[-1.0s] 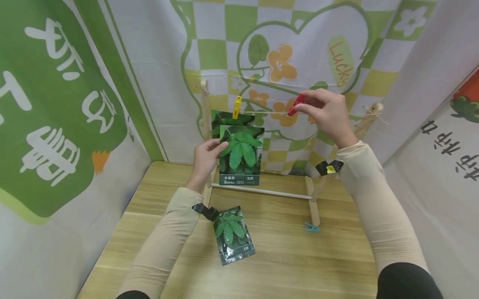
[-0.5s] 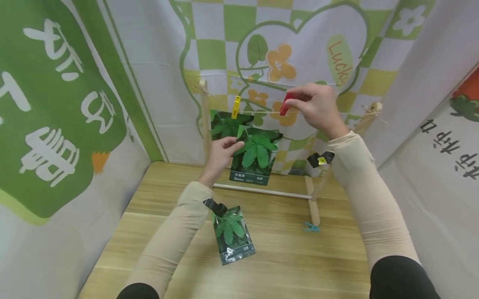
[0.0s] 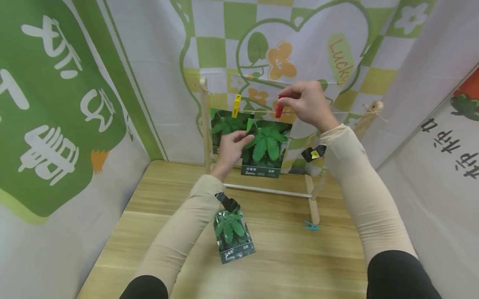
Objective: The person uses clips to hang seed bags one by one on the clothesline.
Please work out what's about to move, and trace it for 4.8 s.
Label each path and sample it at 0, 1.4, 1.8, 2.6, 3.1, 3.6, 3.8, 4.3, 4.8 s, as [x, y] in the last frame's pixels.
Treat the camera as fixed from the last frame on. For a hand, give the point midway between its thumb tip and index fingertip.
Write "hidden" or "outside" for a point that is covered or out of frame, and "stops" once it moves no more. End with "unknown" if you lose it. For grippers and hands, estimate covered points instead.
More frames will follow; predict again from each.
left hand: [246, 134] [248, 132] [245, 130] [239, 131] [234, 140] [231, 151] [230, 154] [225, 162] [224, 170]
right hand: [271, 101] [271, 108] [272, 106] [284, 117] [287, 132] [287, 147] [287, 153] [289, 165] [290, 176]

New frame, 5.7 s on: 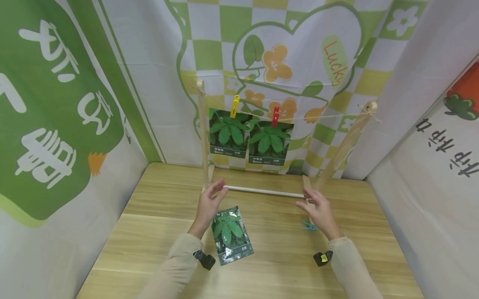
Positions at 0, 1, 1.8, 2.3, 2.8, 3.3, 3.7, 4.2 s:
left hand: [219, 183] [217, 195] [220, 202] [219, 205] [219, 209] [218, 213] stops
right hand: [291, 194] [295, 206] [297, 216] [296, 219] [295, 222] stops

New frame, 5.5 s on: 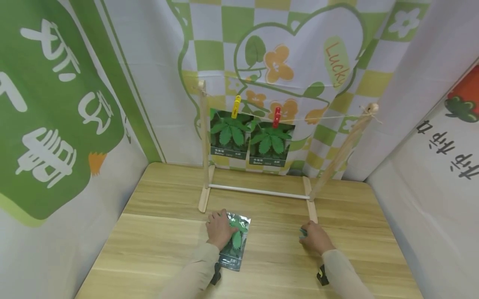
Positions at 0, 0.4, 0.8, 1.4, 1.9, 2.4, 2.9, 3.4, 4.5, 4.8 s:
green seed bag: [234, 241] [233, 242] [233, 243] [234, 243] [235, 242] [233, 241] [233, 235] [233, 227] [241, 212] [243, 208]
blue clip: [304, 233] [303, 232] [303, 232] [303, 232] [303, 231] [302, 231] [302, 226] [303, 216] [308, 190] [309, 183]
left hand: [226, 219] [224, 217] [222, 216] [221, 219] [223, 219] [220, 218] [219, 213] [218, 207] [225, 194] [227, 190]
right hand: [292, 233] [292, 233] [291, 232] [291, 232] [292, 232] [290, 232] [289, 224] [290, 214] [297, 188] [298, 181]

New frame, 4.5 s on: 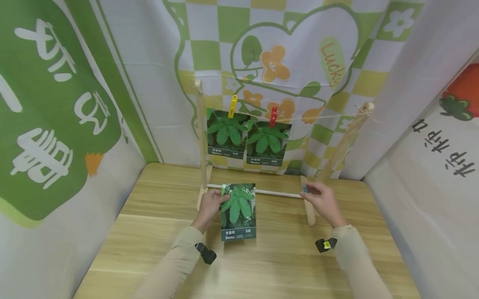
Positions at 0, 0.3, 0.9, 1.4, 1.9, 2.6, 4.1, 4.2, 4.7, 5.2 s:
green seed bag: [239, 212] [241, 207] [246, 198] [252, 193] [258, 186] [266, 182] [287, 164] [290, 163] [303, 158] [310, 153]
blue clip: [305, 189] [306, 182] [308, 169] [311, 161] [312, 152] [314, 140] [319, 109] [320, 110] [315, 116] [316, 119]
left hand: [223, 193] [224, 189] [227, 182] [233, 175] [239, 171] [246, 167] [266, 149] [268, 149] [280, 144] [287, 137]
right hand: [294, 187] [296, 180] [298, 169] [301, 161] [302, 153] [304, 141] [314, 104] [314, 104] [308, 109] [310, 111]

